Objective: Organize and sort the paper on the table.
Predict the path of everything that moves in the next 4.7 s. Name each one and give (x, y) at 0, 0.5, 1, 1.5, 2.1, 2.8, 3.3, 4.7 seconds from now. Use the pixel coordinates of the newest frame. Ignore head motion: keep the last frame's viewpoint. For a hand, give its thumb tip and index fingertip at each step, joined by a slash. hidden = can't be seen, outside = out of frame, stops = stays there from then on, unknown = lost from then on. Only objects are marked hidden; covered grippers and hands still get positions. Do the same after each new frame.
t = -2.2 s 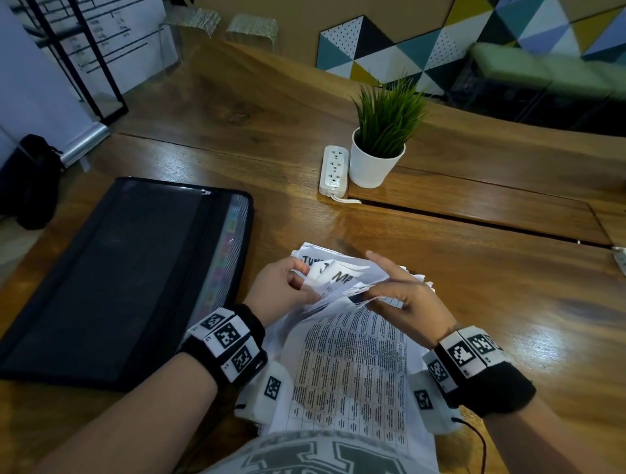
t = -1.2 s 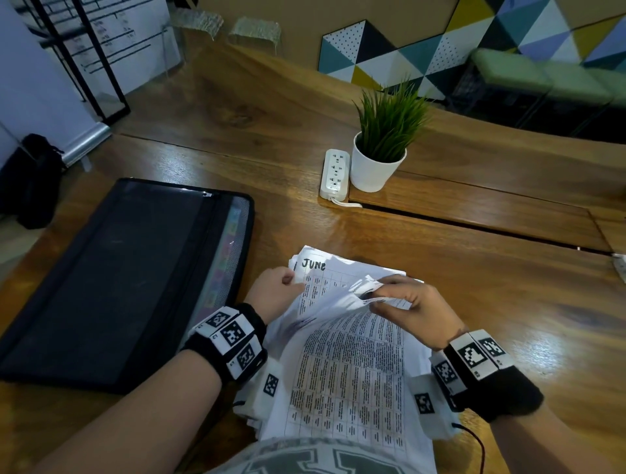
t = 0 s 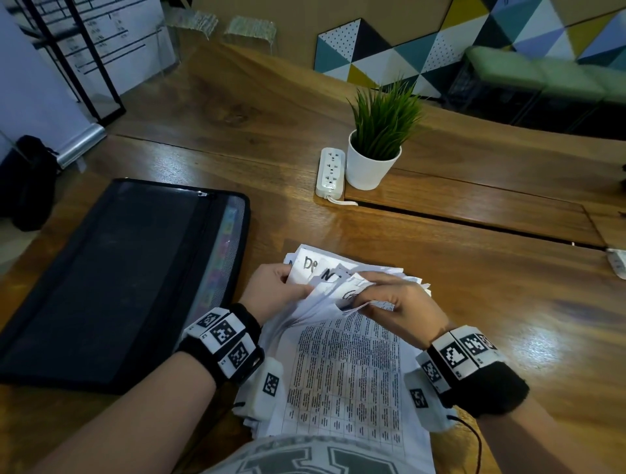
left hand: (314, 287)/(309, 290) (313, 281)/(318, 313) (299, 293)/(298, 293) (311, 285)/(303, 292) (314, 300)/(311, 286) (304, 301)/(301, 292) (307, 310)/(315, 307) (302, 301)/(317, 290)
right hand: (358, 308)/(346, 304) (365, 306)/(352, 302) (365, 311)/(354, 306) (371, 310)/(362, 303) (367, 312)/(356, 307) (366, 310)/(354, 306) (377, 323)/(361, 318) (373, 323)/(358, 317)

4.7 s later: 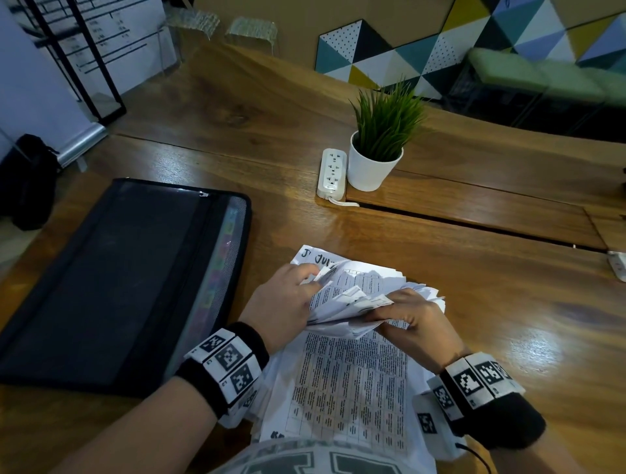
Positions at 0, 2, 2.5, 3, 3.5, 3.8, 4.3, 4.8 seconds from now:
stack of printed papers labeled by month: (350, 357) (367, 385) (397, 372) (350, 353) (347, 347) (343, 351) stops
printed sheets labeled MARCH: hidden (242, 210) (319, 319) (302, 290) hidden hidden hidden hidden
left hand: (303, 302)/(318, 292) (182, 151)/(189, 156) (331, 297)/(323, 266) (305, 269)/(304, 262) (334, 311)/(336, 310) (296, 286)/(293, 284) (306, 290)/(300, 287) (300, 288)/(305, 292)
right hand: (375, 325)/(359, 319) (438, 325)/(432, 332) (431, 274)/(419, 268) (363, 272)/(352, 262) (357, 292)/(351, 292) (373, 297)/(367, 292) (376, 311)/(360, 301) (398, 332)/(363, 318)

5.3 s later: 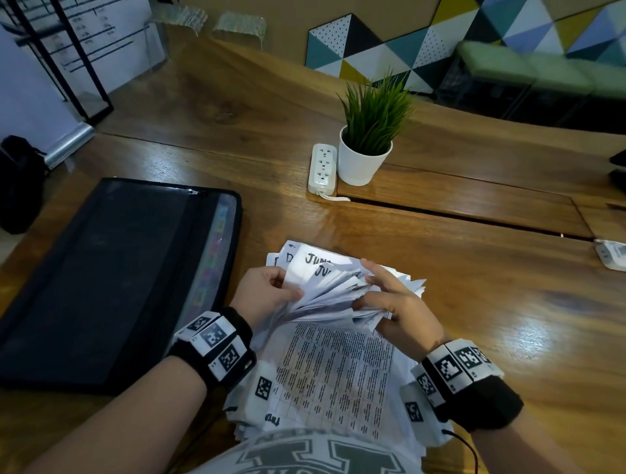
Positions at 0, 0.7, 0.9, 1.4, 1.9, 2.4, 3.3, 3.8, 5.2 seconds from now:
left hand: (303, 296)/(301, 287) (313, 300)/(324, 299) (289, 277)/(295, 274) (295, 294)/(293, 297) (281, 275)/(273, 261) (306, 279)/(317, 273) (294, 285)/(300, 276) (283, 256)/(300, 268) (300, 289)/(288, 249)
right hand: (384, 319)/(349, 311) (373, 310)/(342, 302) (370, 307)/(346, 292) (378, 311)/(355, 304) (379, 314)/(348, 303) (374, 314)/(347, 308) (381, 319)/(346, 308) (386, 322)/(350, 312) (389, 326)/(355, 311)

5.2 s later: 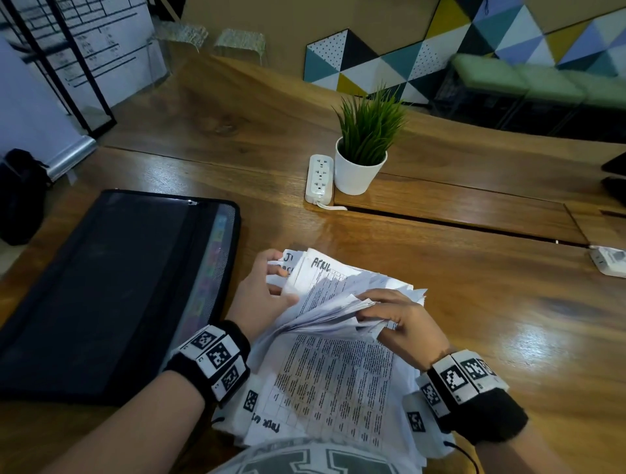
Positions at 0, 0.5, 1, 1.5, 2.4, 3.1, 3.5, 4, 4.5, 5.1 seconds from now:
stack of printed papers labeled by month: (335, 356) (334, 356) (333, 359) (328, 354) (349, 371) (332, 360) (332, 348) (330, 349) (333, 355) (337, 353)
printed sheets labeled APRIL: (321, 277) (309, 281) (269, 291) (185, 209) (299, 290) hidden hidden hidden hidden hidden
left hand: (298, 297)/(286, 257) (289, 299)/(285, 313) (264, 281)/(261, 283) (120, 182)/(115, 177) (289, 320)/(289, 282) (298, 325)/(299, 304) (284, 305)/(282, 300) (288, 308)/(297, 295) (277, 308)/(294, 299) (306, 297)/(301, 303)
right hand: (385, 333)/(351, 319) (362, 310)/(344, 298) (337, 289)/(329, 282) (344, 278)/(338, 263) (365, 286)/(353, 276) (356, 286)/(355, 273) (395, 324)/(419, 309) (381, 299)/(407, 255) (347, 303)/(339, 294) (351, 304)/(340, 301)

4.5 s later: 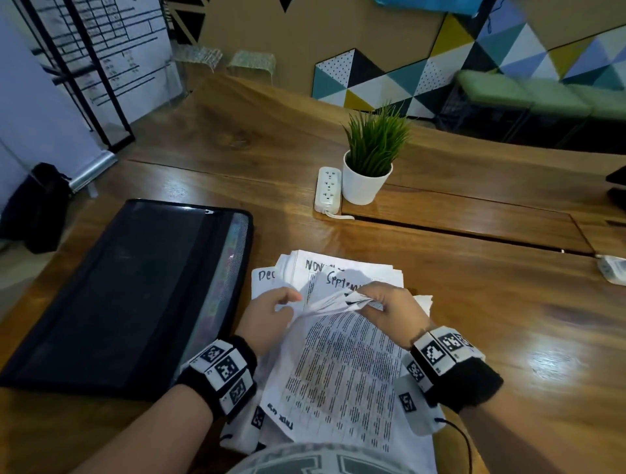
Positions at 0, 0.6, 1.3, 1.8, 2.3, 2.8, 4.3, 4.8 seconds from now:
left hand: (287, 310)/(303, 302) (315, 301)/(310, 307) (293, 303)/(297, 302) (294, 290)/(296, 291) (319, 304)/(314, 292) (309, 288)/(303, 285) (301, 284)/(303, 293) (300, 284)/(297, 300)
right hand: (354, 306)/(346, 298) (358, 306)/(348, 303) (356, 319)/(339, 317) (358, 325)/(339, 322) (360, 322)/(337, 316) (364, 321)/(338, 313) (367, 319)/(350, 315) (369, 318)/(350, 315)

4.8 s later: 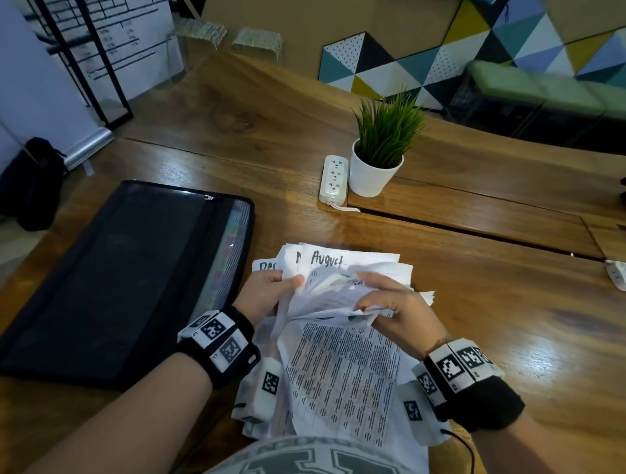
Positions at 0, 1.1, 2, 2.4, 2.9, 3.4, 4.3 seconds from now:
left hand: (303, 278)/(298, 294) (290, 278)/(289, 267) (296, 284)/(293, 291) (312, 290)/(315, 280) (305, 280)/(306, 284) (300, 277)/(308, 282) (312, 298)/(316, 305)
right hand: (374, 318)/(354, 314) (360, 311)/(350, 304) (369, 312)/(359, 303) (369, 309)/(355, 299) (373, 314)/(359, 304) (360, 305)/(354, 292) (365, 309)/(357, 297)

